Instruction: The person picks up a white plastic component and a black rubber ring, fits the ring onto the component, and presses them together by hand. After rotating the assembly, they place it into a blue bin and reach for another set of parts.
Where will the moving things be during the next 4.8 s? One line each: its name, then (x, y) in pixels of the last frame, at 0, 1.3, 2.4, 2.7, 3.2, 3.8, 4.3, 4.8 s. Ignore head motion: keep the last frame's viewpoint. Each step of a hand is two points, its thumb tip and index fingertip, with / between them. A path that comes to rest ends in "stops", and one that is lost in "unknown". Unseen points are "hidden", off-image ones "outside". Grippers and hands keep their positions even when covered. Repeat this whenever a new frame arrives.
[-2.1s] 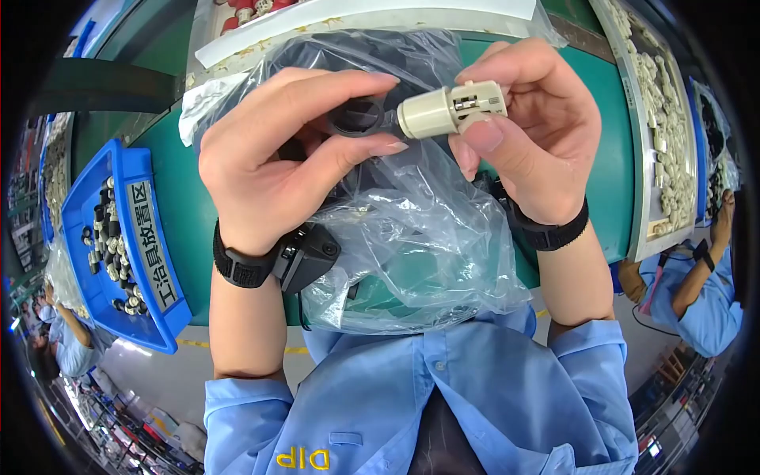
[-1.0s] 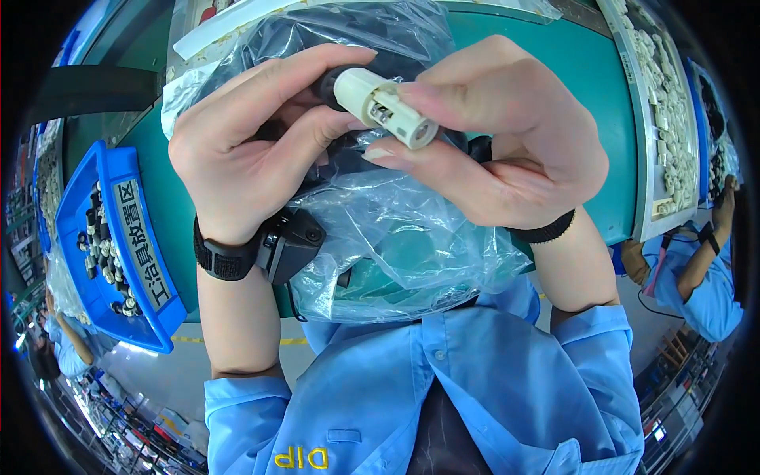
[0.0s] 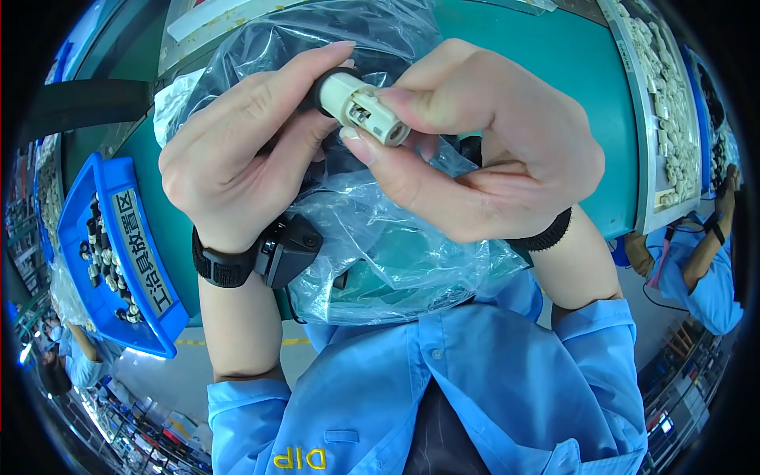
white plastic component: (362, 108) (353, 121) (350, 123) (342, 147) (358, 145) (326, 80) (78, 258) hidden
black rubber ring: (330, 88) (326, 97) (331, 97) (335, 111) (349, 118) (284, 89) (82, 276) hidden
left hand: (307, 101)/(333, 49) (323, 112)/(349, 67) (319, 109)/(350, 70) (315, 117)/(347, 64) (326, 123)/(371, 78) (294, 122)/(291, 53) (89, 273)/(81, 269) outside
right hand: (370, 132)/(414, 129) (362, 153)/(398, 140) (354, 175)/(399, 136) (345, 205)/(375, 102) (359, 209)/(363, 122) outside outside outside

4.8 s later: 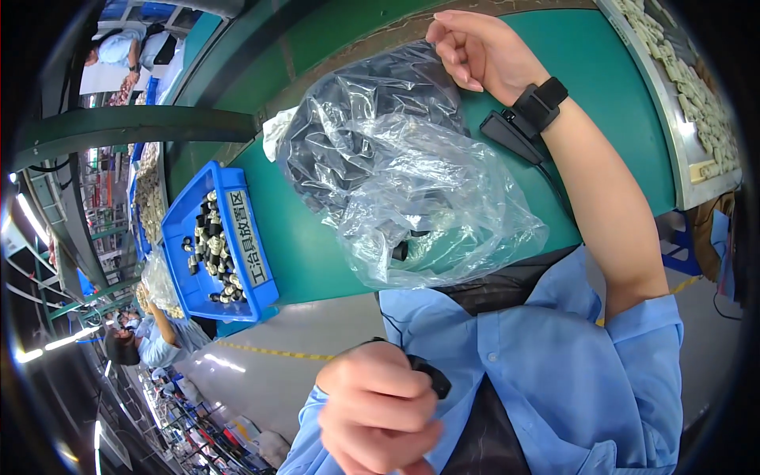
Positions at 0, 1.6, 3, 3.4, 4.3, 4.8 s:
black rubber ring: hidden hidden (395, 252) (365, 244) (367, 117) (376, 130)
left hand: outside (453, 464)/outside (405, 249)/(402, 232) (371, 241)/(356, 237) (362, 127)/(345, 121) (376, 137)/(360, 104)
right hand: (443, 13)/(431, 38) (434, 12)/(429, 39) (423, 14)/(422, 40) (423, 14)/(421, 41) (437, 13)/(434, 40) (632, 29)/(630, 24)

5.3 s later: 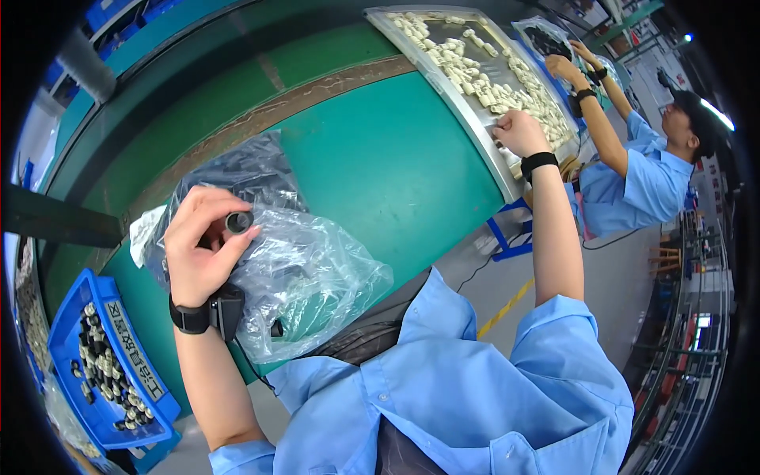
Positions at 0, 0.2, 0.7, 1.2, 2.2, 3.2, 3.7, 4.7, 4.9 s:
black rubber ring: (239, 222) (240, 221) (248, 217) (243, 216) (225, 223) (219, 220) (225, 222) stops
white plastic component: hidden (507, 117) (503, 96) (256, 150) (250, 205) (251, 215) (247, 227) (240, 227) (239, 221)
left hand: (251, 225)/(243, 203) (254, 228)/(243, 206) (259, 228)/(249, 205) (257, 228)/(243, 204) (241, 225)/(223, 199) (240, 227)/(217, 195) (238, 226)/(223, 196) stops
right hand: (497, 131)/(501, 127) (504, 122)/(511, 116) (481, 95)/(487, 89) (252, 150)/(237, 155) (258, 232)/(245, 190) (260, 232)/(249, 198) (252, 251)/(246, 223) (246, 248)/(235, 217) (242, 238)/(236, 210)

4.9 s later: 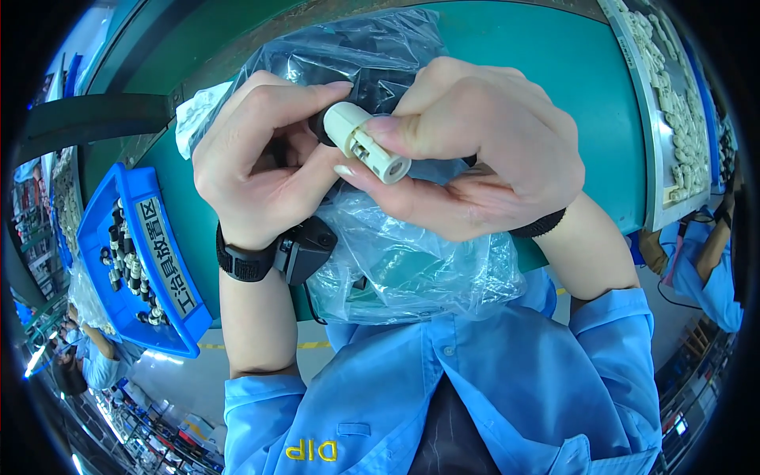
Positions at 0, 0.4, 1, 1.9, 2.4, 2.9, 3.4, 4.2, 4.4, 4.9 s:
black rubber ring: (330, 123) (327, 119) (328, 122) (315, 137) (305, 131) (318, 118) (322, 124) (325, 116) (333, 125) (361, 142)
white plastic component: (366, 142) (403, 181) (358, 152) (354, 160) (360, 145) (362, 129) (362, 142) (344, 141) (344, 155) (385, 155)
left hand: (348, 133)/(337, 87) (353, 133)/(332, 87) (349, 138)/(319, 83) (365, 175)/(304, 105) (346, 153)/(300, 110) (340, 133)/(293, 101) (341, 133)/(314, 98) (341, 123)/(322, 85) (333, 125)/(323, 86) (379, 152)/(367, 97)
right hand: (358, 165)/(373, 129) (383, 200)/(397, 174) (366, 178)/(399, 160) (362, 178)/(386, 161) (356, 169)/(383, 145) (356, 159)/(395, 140) (353, 164)/(398, 144) (356, 177)/(401, 125) (363, 204)/(386, 127) (391, 201)/(362, 147)

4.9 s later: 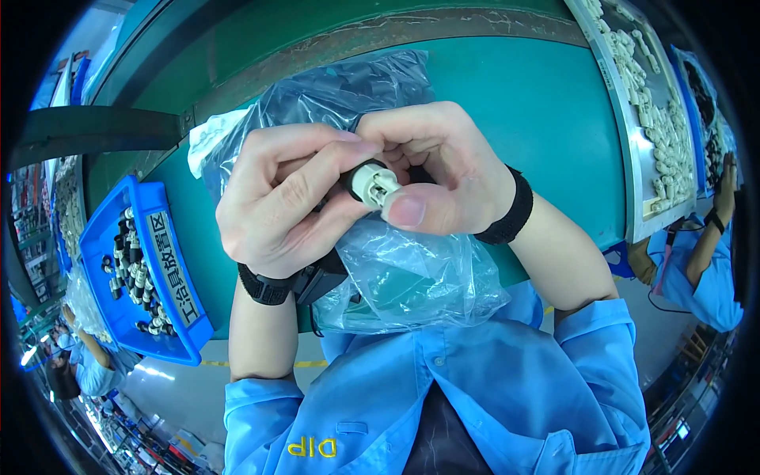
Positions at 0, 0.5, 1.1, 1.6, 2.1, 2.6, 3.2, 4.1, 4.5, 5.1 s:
black rubber ring: (359, 177) (361, 173) (147, 208) hidden hidden hidden hidden hidden hidden hidden
white plastic component: (378, 188) (377, 175) (154, 224) hidden hidden hidden hidden hidden hidden hidden
white plastic component: hidden hidden hidden (653, 142) (642, 133) (662, 95) (419, 67) (474, 118) (382, 187) (392, 198)
black rubber ring: hidden hidden hidden hidden hidden hidden (418, 315) (349, 172) (349, 176) (345, 168)
left hand: (373, 184)/(364, 140) (375, 185)/(368, 137) (178, 230)/(151, 196) (130, 277)/(118, 276) (108, 275)/(97, 265) (365, 304)/(373, 295) (396, 320)/(414, 305) (367, 183)/(358, 140) (368, 182)/(365, 143) (365, 172)/(366, 134)
right hand: (382, 225)/(359, 179) (384, 187)/(346, 170) (456, 63)/(430, 84) (648, 147)/(654, 139) (642, 142)/(646, 133) (663, 103)/(665, 88) (413, 57)/(394, 53) (454, 164)/(469, 102) (398, 212)/(397, 190) (422, 232)/(410, 212)

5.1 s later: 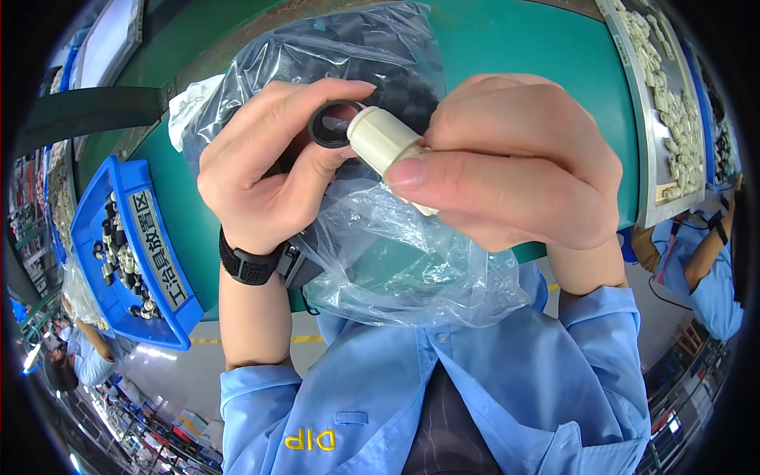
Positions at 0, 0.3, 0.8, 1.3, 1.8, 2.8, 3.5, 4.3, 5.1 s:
white plastic component: (391, 156) (361, 138) (365, 147) (366, 163) (363, 175) (358, 168) (386, 157) (112, 267) hidden
black rubber ring: (335, 123) (342, 119) (344, 121) (345, 133) (340, 142) (351, 133) (369, 145) (111, 284) hidden
left hand: (359, 129)/(360, 84) (337, 124)/(363, 84) (324, 127)/(357, 89) (335, 128)/(361, 93) (357, 137)/(358, 96) (346, 144)/(357, 92) (370, 155)/(377, 103) (126, 264)/(112, 258) (348, 279)/(362, 259)
right hand: (428, 199)/(414, 172) (401, 173)/(381, 160) (387, 164)/(372, 132) (400, 182)/(393, 151) (386, 175)/(397, 142) (357, 225)/(378, 179) (382, 205)/(361, 152) (663, 140)/(666, 130) (636, 132)/(644, 100)

